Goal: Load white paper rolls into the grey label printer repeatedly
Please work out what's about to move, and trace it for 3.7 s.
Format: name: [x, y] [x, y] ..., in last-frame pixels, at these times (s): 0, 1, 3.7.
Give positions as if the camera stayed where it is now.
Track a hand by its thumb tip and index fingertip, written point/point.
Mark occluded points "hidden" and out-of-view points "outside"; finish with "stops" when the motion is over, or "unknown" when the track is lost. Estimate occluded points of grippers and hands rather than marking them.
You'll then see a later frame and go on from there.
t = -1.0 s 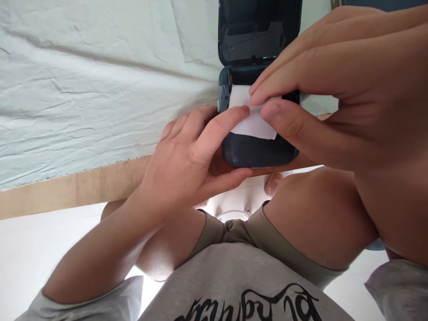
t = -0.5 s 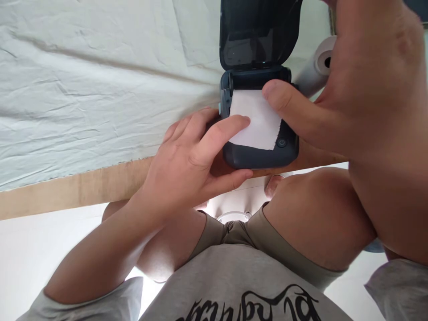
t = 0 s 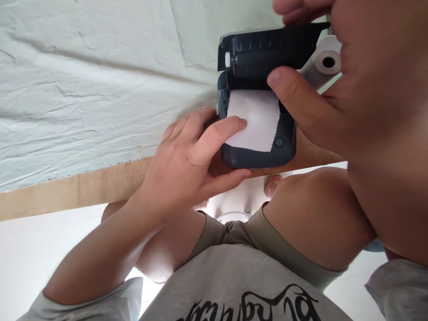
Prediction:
white paper roll with loose end: [253, 118] [255, 124] [253, 127]
left hand: [243, 168]/[246, 127] [240, 166]/[244, 101] [247, 171]/[232, 103]
right hand: [281, 64]/[264, 17] [258, 92]/[255, 56] [319, 62]/[285, 46]

